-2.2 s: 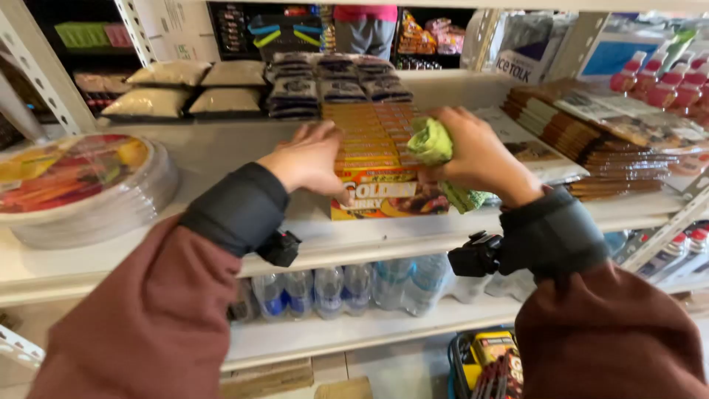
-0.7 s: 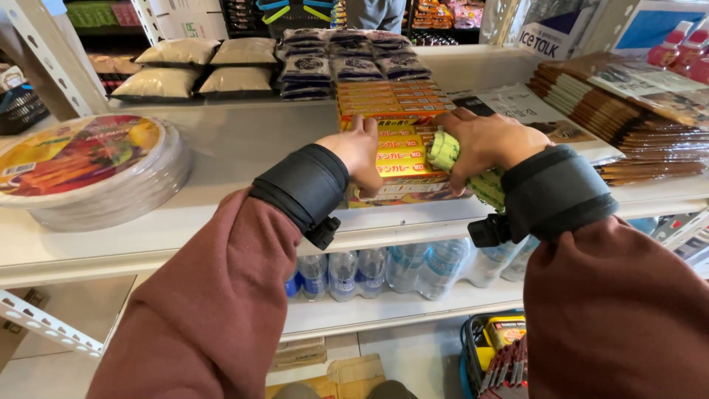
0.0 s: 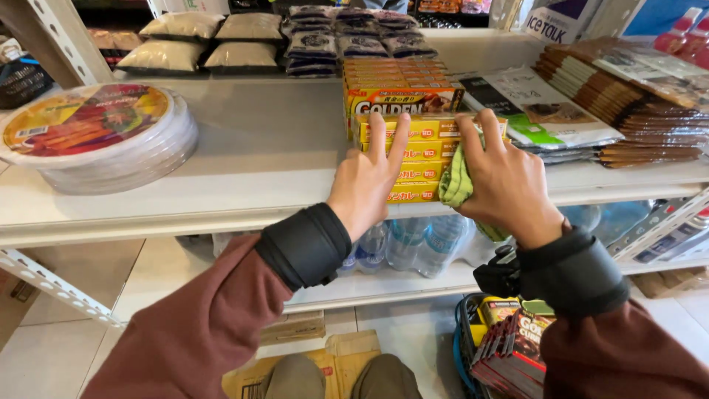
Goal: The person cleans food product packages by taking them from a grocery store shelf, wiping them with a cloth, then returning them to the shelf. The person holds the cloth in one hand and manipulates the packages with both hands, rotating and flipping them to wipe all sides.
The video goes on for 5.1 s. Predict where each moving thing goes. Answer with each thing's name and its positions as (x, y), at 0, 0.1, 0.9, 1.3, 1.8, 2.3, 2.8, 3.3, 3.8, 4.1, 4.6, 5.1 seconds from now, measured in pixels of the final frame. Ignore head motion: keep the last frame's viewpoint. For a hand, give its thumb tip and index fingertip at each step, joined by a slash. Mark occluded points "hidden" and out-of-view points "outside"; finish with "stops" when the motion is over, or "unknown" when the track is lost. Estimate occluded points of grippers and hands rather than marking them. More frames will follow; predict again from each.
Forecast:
green striped cloth: (456, 183) (454, 190) (531, 193) (530, 196) (523, 202) (530, 217) (532, 315) outside outside outside outside outside
stack of yellow Golden Curry boxes: (427, 158) (428, 160) (434, 152) (437, 155) (432, 161) (440, 168) (451, 253) (432, 348) (451, 367) (456, 358) (448, 373) (439, 373)
left hand: (369, 195)/(399, 113) (367, 195)/(402, 122) (383, 193)/(390, 131) (381, 222)/(357, 119) (366, 200)/(355, 123) (369, 205)/(360, 137) (367, 276)/(372, 230) (381, 354)/(402, 296) (432, 344)/(446, 300) (435, 336)/(453, 302) (430, 355)/(430, 326) (417, 348)/(408, 342)
right hand: (455, 194)/(464, 117) (456, 200)/(466, 124) (527, 184)/(529, 146) (530, 172)/(526, 124) (515, 193)/(501, 122) (521, 211)/(521, 135) (526, 310)/(533, 230) (497, 392)/(491, 329) outside/(478, 388) (490, 391)/(474, 390) outside/(478, 398) (486, 393)/(475, 393)

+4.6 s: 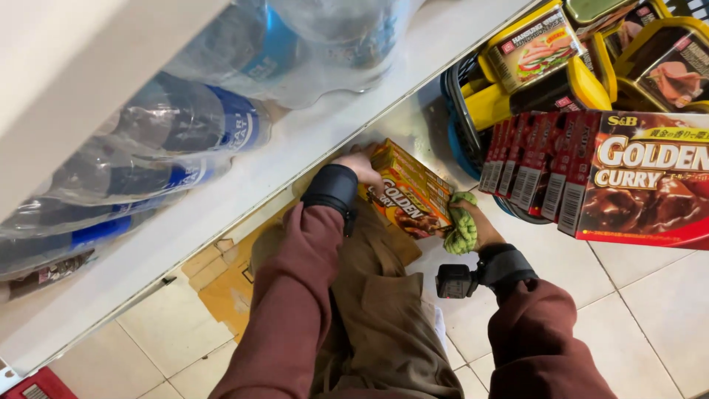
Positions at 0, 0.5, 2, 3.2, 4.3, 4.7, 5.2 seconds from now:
stack of yellow Golden Curry boxes: (408, 191) (400, 182) (331, 188) stops
left hand: (377, 194)/(373, 142) (368, 165)/(357, 158) unknown
right hand: (440, 235)/(445, 209) (454, 198)/(442, 200) unknown

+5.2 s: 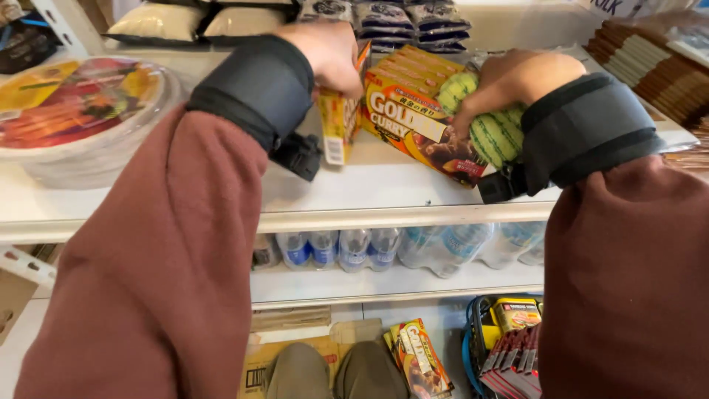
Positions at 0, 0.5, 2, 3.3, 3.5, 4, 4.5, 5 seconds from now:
green striped cloth: (483, 120) (523, 157) (548, 189) (535, 198) (532, 202) (532, 200) (516, 203) (519, 206)
stack of yellow Golden Curry boxes: (427, 113) (443, 128) (496, 115) (474, 112) (466, 121) (453, 121) (445, 120) (438, 124)
single yellow Golden Curry box: (343, 111) (349, 134) (443, 140) (437, 145) (433, 148) (421, 145) (424, 147) (416, 147)
left hand: (350, 98)/(345, 82) (352, 124)/(339, 84) (419, 57)/(420, 38) (392, 95)/(389, 55) (374, 126)/(373, 70) (352, 138)/(382, 70) (367, 139)/(415, 55) (368, 144)/(418, 56)
right hand: (457, 140)/(492, 120) (488, 165)/(516, 139) (522, 178)/(547, 114) (498, 184)/(567, 108) (496, 185)/(569, 108) (486, 199)/(568, 106) (477, 203)/(550, 111) (475, 201)/(557, 114)

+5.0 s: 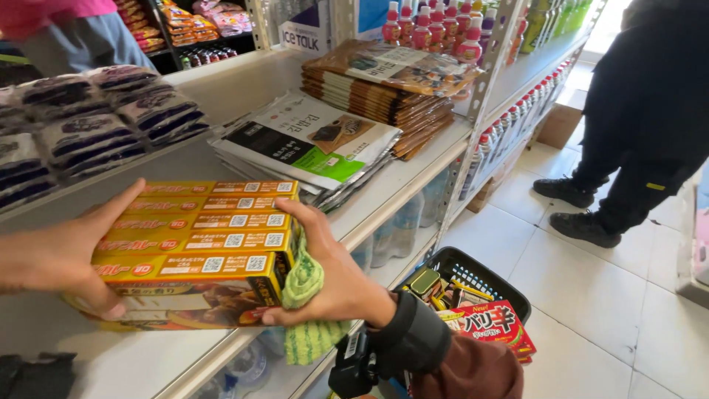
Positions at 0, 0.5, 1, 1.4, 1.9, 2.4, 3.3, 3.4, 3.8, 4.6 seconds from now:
green striped cloth: (307, 301) (303, 317) (319, 314) (356, 305) (381, 295) (399, 282) outside outside outside outside
stack of yellow Golden Curry boxes: (191, 253) (195, 258) (211, 261) (245, 262) (266, 263) (295, 261) outside outside outside outside
single yellow Golden Curry box: (179, 292) (179, 305) (198, 301) (243, 301) (272, 302) (304, 299) outside outside outside outside
left hand: (124, 311)/(134, 182) (124, 321)/(143, 191) (96, 325)/(125, 208) (128, 350)/(154, 212) (143, 374)/(195, 227) (177, 376)/(171, 199) outside outside outside (345, 382)/(346, 381)
right hand: (266, 324)/(284, 203) (263, 335)/(285, 231) (279, 339)/(302, 226) (322, 321)/(335, 212) (340, 319)/(353, 218) (353, 315)/(375, 229) outside/(413, 342) outside/(415, 367) outside/(403, 396) outside

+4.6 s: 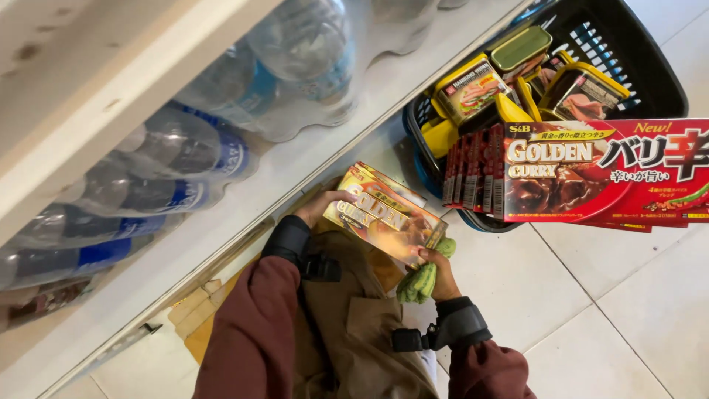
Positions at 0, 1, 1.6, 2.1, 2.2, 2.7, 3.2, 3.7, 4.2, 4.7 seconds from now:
green striped cloth: (424, 273) (442, 248) (450, 318) (420, 368) outside hidden hidden hidden hidden (415, 358)
stack of yellow Golden Curry boxes: (385, 215) (382, 204) (387, 219) (359, 216) stops
single yellow Golden Curry box: (384, 215) (380, 207) (387, 220) (361, 212) stops
left hand: (353, 199)/(359, 188) (346, 188)/(358, 193) (350, 237)/(323, 208) outside/(270, 360) outside unknown
right hand: (427, 250)/(418, 245) (429, 223)/(428, 218) (425, 300)/(441, 267) (390, 351)/(390, 306) outside/(609, 379) unknown

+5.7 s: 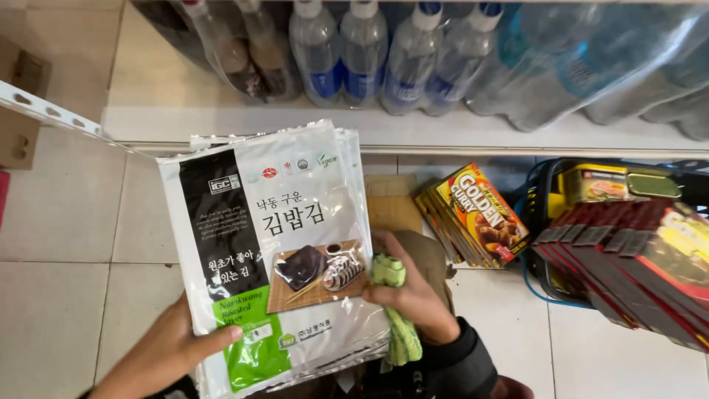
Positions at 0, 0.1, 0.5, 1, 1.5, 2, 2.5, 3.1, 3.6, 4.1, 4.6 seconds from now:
green striped cloth: (394, 308) (385, 303) (403, 303) (400, 277) (395, 265) (394, 268) (402, 266) (416, 278) (382, 282) (327, 301) (340, 317)
stack of white seaweed packs: (282, 257) (284, 245) (343, 196) (366, 196) (357, 179) (322, 228) (322, 228) (322, 228) (322, 228) hidden hidden
single white seaweed pack: (277, 257) (281, 255) (349, 231) (372, 227) (373, 221) (373, 219) (374, 200) (344, 245) (349, 266) (353, 237) (349, 230)
left hand: (239, 326)/(232, 277) (243, 312)/(237, 280) (310, 251)/(306, 252) (339, 254)/(339, 246) (345, 241)/(330, 221) (343, 229)/(330, 218) (333, 215)/(322, 200) (306, 268)/(321, 259) (323, 306)/(341, 288) (325, 305)/(341, 282) (321, 305)/(337, 293)
right hand: (366, 294)/(362, 234) (361, 290)/(355, 243) (395, 276)/(394, 266) (393, 257)/(404, 240) (390, 249)/(409, 236) (392, 246)/(407, 240) (404, 236)/(420, 231) (415, 243)/(432, 233) (363, 271)/(421, 265) (301, 321)/(314, 293) (321, 335)/(313, 320)

